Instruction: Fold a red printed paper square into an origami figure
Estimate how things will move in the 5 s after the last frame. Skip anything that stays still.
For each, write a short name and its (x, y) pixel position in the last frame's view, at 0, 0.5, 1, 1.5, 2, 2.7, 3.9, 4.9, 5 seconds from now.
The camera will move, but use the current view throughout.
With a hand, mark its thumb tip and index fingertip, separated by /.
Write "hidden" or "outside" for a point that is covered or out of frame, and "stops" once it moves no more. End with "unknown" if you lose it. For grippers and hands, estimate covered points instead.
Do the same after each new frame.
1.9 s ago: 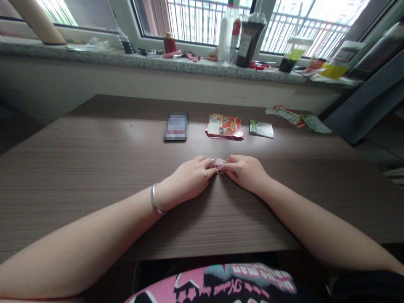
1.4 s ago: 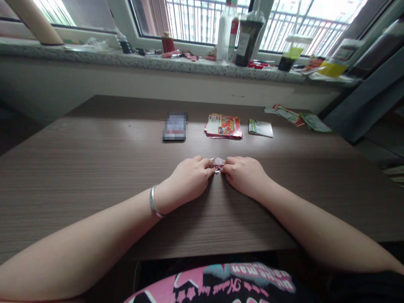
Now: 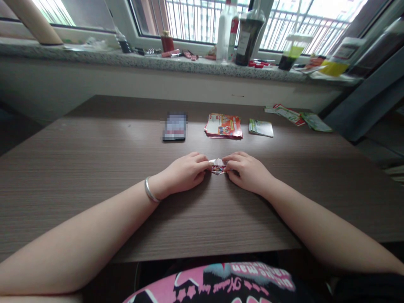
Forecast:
left hand: (205, 171)/(213, 171) (207, 171)/(214, 169) (209, 171)/(215, 168) (212, 177)/(214, 166) (213, 172)/(208, 171) (209, 172)/(209, 172) (206, 174)/(212, 172) stops
right hand: (228, 171)/(225, 171) (224, 172)/(223, 171) (225, 172)/(219, 171) (221, 174)/(217, 171) (217, 175)/(216, 171) (217, 174)/(216, 173) (219, 170)/(225, 172) stops

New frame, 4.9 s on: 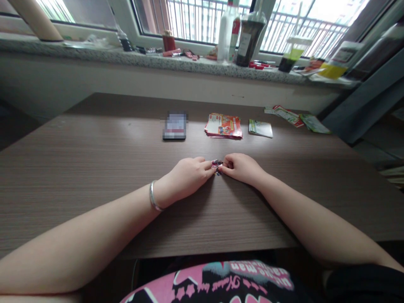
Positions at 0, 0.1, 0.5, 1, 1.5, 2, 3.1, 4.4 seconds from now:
left hand: (208, 174)/(214, 171) (208, 174)/(214, 171) (208, 175)/(214, 171) (207, 176)/(215, 171) (207, 176)/(216, 170) (208, 176)/(216, 172) (205, 174)/(212, 171) (212, 173)/(213, 163)
right hand: (219, 168)/(227, 170) (219, 169)/(227, 171) (221, 169)/(222, 171) (224, 171)/(222, 173) (227, 172)/(227, 175) (230, 172)/(232, 175) (228, 171)/(230, 174) (221, 173)/(218, 165)

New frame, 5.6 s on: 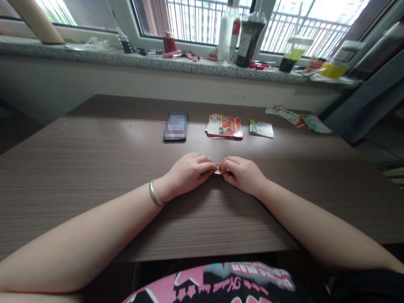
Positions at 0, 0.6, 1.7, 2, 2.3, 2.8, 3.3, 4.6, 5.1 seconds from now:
right hand: (224, 172)/(222, 175) (222, 177)/(219, 178) (233, 168)/(236, 173) (230, 169)/(232, 172) (221, 174)/(216, 172) (218, 172)/(219, 173) (220, 169)/(219, 171) (221, 167)/(226, 171) (220, 167)/(226, 168)

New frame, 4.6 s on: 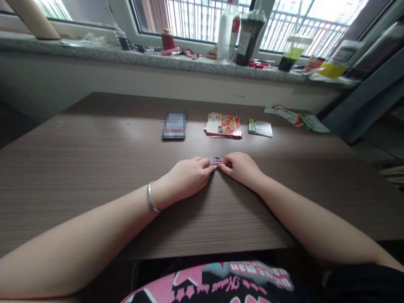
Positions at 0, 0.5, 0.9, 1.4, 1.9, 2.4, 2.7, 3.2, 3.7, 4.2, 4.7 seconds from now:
folded printed origami paper: (216, 162) (216, 162) (216, 163) (216, 162) (216, 163) (216, 163) (216, 164) (217, 170) (216, 174) (214, 172) (215, 170)
left hand: (210, 175)/(214, 169) (205, 177)/(214, 169) (205, 178)/(214, 170) (208, 179)/(215, 169) (203, 176)/(210, 172) (202, 176)/(206, 173) (203, 176)/(210, 171) (204, 175)/(211, 171) (205, 173)/(214, 173) (213, 174)/(213, 170) (212, 175)/(207, 174)
right hand: (220, 165)/(225, 169) (219, 166)/(225, 167) (222, 166)/(223, 166) (223, 170)/(218, 172) (226, 171)/(223, 173) (227, 171)/(225, 174) (225, 173)/(224, 175) (225, 171)/(222, 171) (225, 170)/(217, 170) (219, 177)/(216, 174) (217, 177)/(215, 173)

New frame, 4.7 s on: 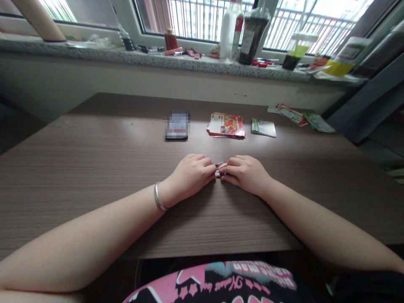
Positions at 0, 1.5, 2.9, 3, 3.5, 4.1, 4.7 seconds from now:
left hand: (217, 175)/(211, 174) (211, 177)/(215, 175) (212, 178)/(216, 174) (212, 178)/(217, 174) (209, 178)/(215, 174) (208, 177)/(212, 177) (212, 172)/(219, 159)
right hand: (221, 178)/(220, 173) (223, 169)/(228, 172) (225, 171)/(223, 173) (226, 172)/(222, 174) (230, 173)/(227, 175) (233, 175)/(230, 177) (231, 174)/(227, 171)

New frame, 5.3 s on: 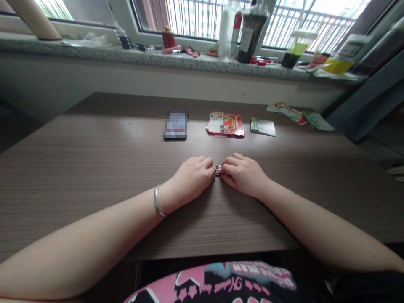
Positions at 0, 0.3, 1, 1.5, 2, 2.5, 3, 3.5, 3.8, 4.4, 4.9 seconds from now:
right hand: (221, 174)/(222, 174) (222, 173)/(223, 174) (221, 166)/(221, 168) (221, 166)/(220, 167) (220, 171)/(222, 170) (223, 173)/(226, 173) (228, 172)/(230, 174) (234, 172)/(236, 175) (236, 172)/(237, 174) (237, 173)/(238, 175) (226, 171)/(228, 173)

